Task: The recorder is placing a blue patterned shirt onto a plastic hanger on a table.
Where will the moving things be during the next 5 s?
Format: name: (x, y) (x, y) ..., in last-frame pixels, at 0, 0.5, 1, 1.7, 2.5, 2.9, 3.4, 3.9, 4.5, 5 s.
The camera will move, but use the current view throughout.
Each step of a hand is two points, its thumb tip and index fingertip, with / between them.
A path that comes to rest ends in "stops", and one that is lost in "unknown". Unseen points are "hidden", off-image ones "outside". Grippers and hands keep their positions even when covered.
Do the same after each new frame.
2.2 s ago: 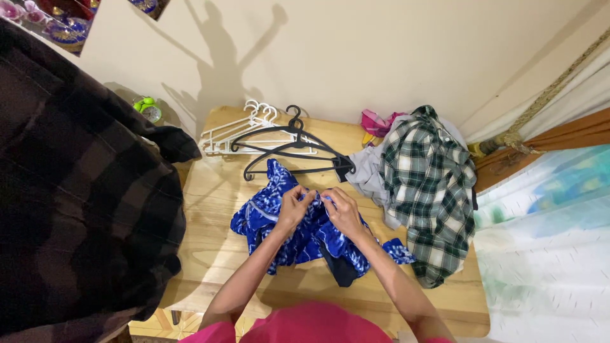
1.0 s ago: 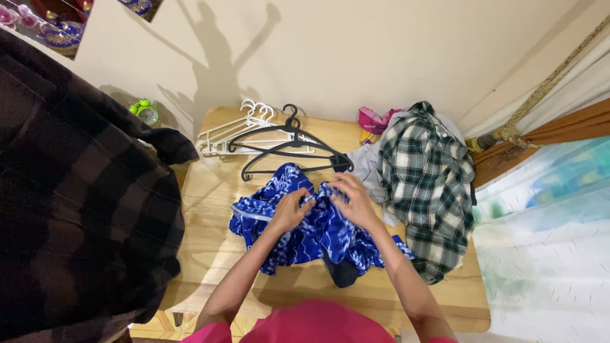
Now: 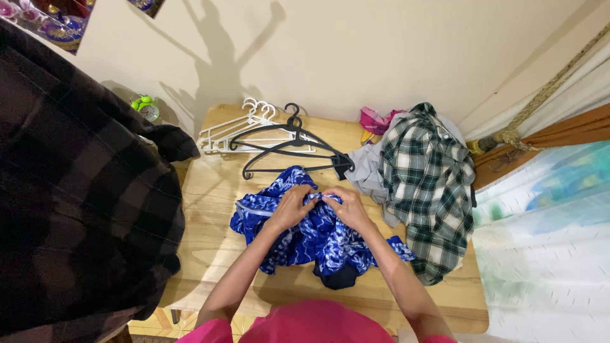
blue patterned shirt: (315, 232) (316, 232) (310, 225) (320, 216) (311, 215) (302, 211) (305, 207) (306, 208) (305, 212) (299, 210)
black plastic hanger: (297, 151) (297, 151) (297, 151) (297, 151) (297, 151) (283, 144) (286, 137) (279, 143) (235, 134) (253, 134)
left hand: (316, 200)/(313, 192) (318, 200)/(317, 193) (293, 183)/(293, 180) (234, 203)/(223, 191) (264, 210)/(260, 202) (257, 212)/(259, 198) (281, 216)/(272, 192) (284, 222)/(272, 192) (278, 221)/(266, 196) (260, 216)/(251, 199)
right hand: (324, 199)/(325, 195) (326, 200)/(325, 197) (351, 191)/(350, 188) (420, 202)/(425, 188) (369, 213)/(365, 204) (336, 162)/(340, 160) (333, 165)/(343, 147) (329, 173)/(336, 167) (275, 170)/(282, 168) (298, 164)/(302, 164)

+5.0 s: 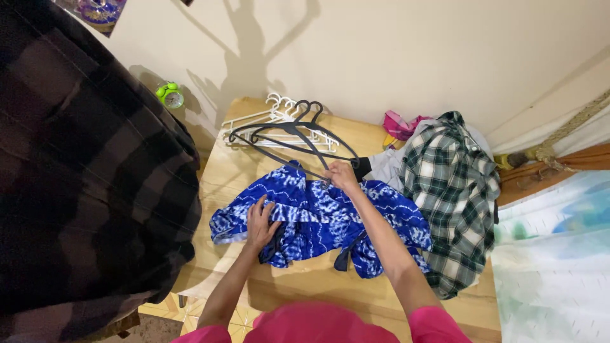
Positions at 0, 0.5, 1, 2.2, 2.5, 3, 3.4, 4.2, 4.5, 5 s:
blue patterned shirt: (319, 219) (324, 223) (321, 224) (329, 231) (331, 228) (334, 230) (335, 232) (338, 225) (341, 219) (342, 226)
black plastic hanger: (286, 139) (293, 136) (343, 189) (392, 197) (374, 200) (337, 191) (336, 197) (339, 190) (336, 171) (364, 192)
left hand: (280, 220)/(273, 203) (283, 226)/(282, 209) (280, 204)/(282, 197) (292, 187)/(291, 182) (299, 170)/(296, 166) (322, 191)/(313, 196) (315, 186)/(306, 176) (306, 185)/(296, 178) (308, 173)/(298, 168) (330, 187)/(324, 179)
right hand: (322, 172)/(326, 172) (337, 178)/(338, 179) (364, 211)/(367, 211) (451, 223)/(444, 220) (435, 224)/(429, 222) (377, 215)/(378, 215) (380, 220)/(379, 224) (401, 196)/(405, 190) (396, 228)/(393, 221) (381, 212)/(388, 189)

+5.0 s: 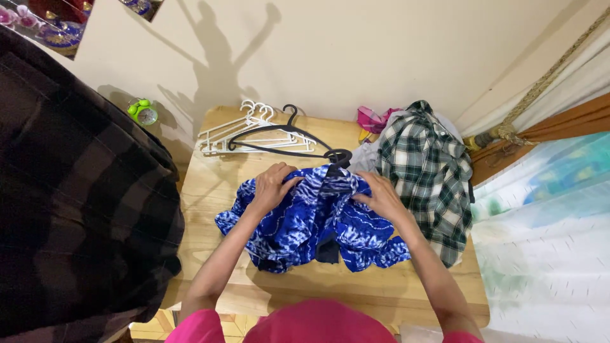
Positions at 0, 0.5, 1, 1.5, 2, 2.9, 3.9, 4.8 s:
blue patterned shirt: (316, 215) (325, 217) (337, 201) (349, 194) (319, 193) (324, 192) (322, 186) (322, 185)
black plastic hanger: (334, 179) (342, 180) (376, 161) (394, 152) (330, 146) stops
left hand: (300, 178)/(293, 172) (285, 177)/(283, 182) (286, 194)/(286, 173) (242, 214)/(250, 214) (246, 199)/(234, 187) (266, 194)/(266, 188) (283, 219)/(284, 215) (298, 221)/(293, 219)
right hand: (354, 197)/(357, 173) (392, 182)/(394, 177) (427, 170)/(430, 161) (440, 163)/(445, 150) (365, 155)/(373, 140) (395, 176)/(393, 186) (352, 209)/(367, 206) (350, 233)/(354, 226)

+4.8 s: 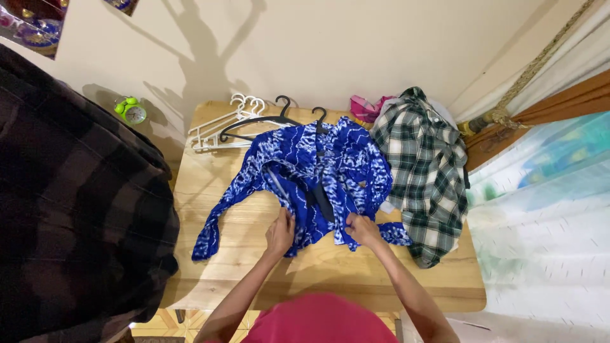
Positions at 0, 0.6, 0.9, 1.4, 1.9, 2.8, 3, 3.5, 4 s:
left hand: (292, 218)/(288, 217) (282, 213)/(277, 213) (282, 206)/(277, 212) (298, 204)/(289, 211) (300, 198)/(292, 202) (296, 194)/(287, 197) (298, 194)/(290, 198) (298, 191)/(290, 195) (312, 190)/(304, 194)
right hand: (345, 228)/(349, 221) (334, 210)/(339, 203) (342, 217)/(345, 218) (333, 203)/(336, 200) (328, 201)/(331, 199) (333, 200)/(333, 195) (332, 207)/(333, 200) (355, 179)/(350, 176) (343, 188)/(338, 184)

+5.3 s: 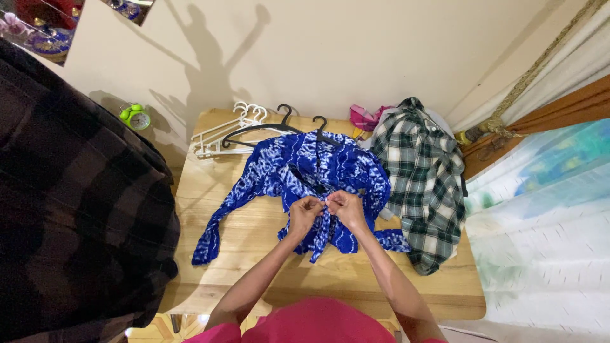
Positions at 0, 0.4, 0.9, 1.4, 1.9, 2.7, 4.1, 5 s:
left hand: (322, 202)/(322, 203) (319, 204)/(322, 204) (320, 207)/(320, 205) (319, 209)/(320, 207) (319, 206)/(320, 205) (320, 211)/(319, 211) (325, 220)/(320, 215) (300, 216)/(297, 208)
right hand: (327, 201)/(327, 200) (328, 202)/(328, 201) (328, 205)/(327, 203) (326, 206)/(326, 206) (324, 206)/(325, 205) (327, 214)/(323, 207) (327, 211)/(326, 215) (316, 203)/(324, 206)

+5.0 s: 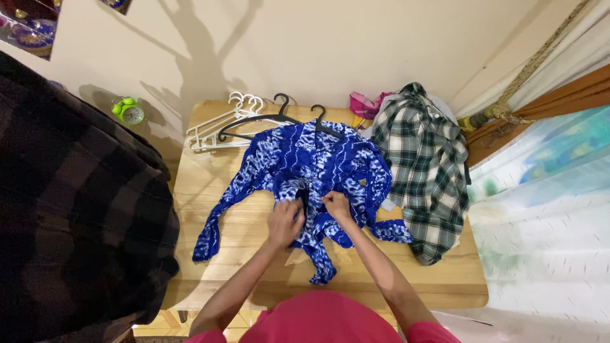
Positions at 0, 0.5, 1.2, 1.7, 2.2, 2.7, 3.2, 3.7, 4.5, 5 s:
left hand: (302, 212)/(299, 204) (298, 174)/(296, 177) (288, 192)/(276, 184) (287, 200)/(282, 201) (304, 187)/(299, 188) (315, 194)/(313, 195) (320, 197)/(318, 195) (323, 204)/(321, 204) (335, 206)/(333, 205) (346, 212)/(343, 210)
right hand: (319, 197)/(327, 199) (327, 189)/(330, 194) (340, 186)/(342, 185) (307, 201)/(313, 194) (338, 196)/(336, 187) (338, 199)/(335, 191) (337, 202)/(333, 193) (339, 207)/(332, 198) (349, 212)/(346, 206) (374, 222)/(373, 218)

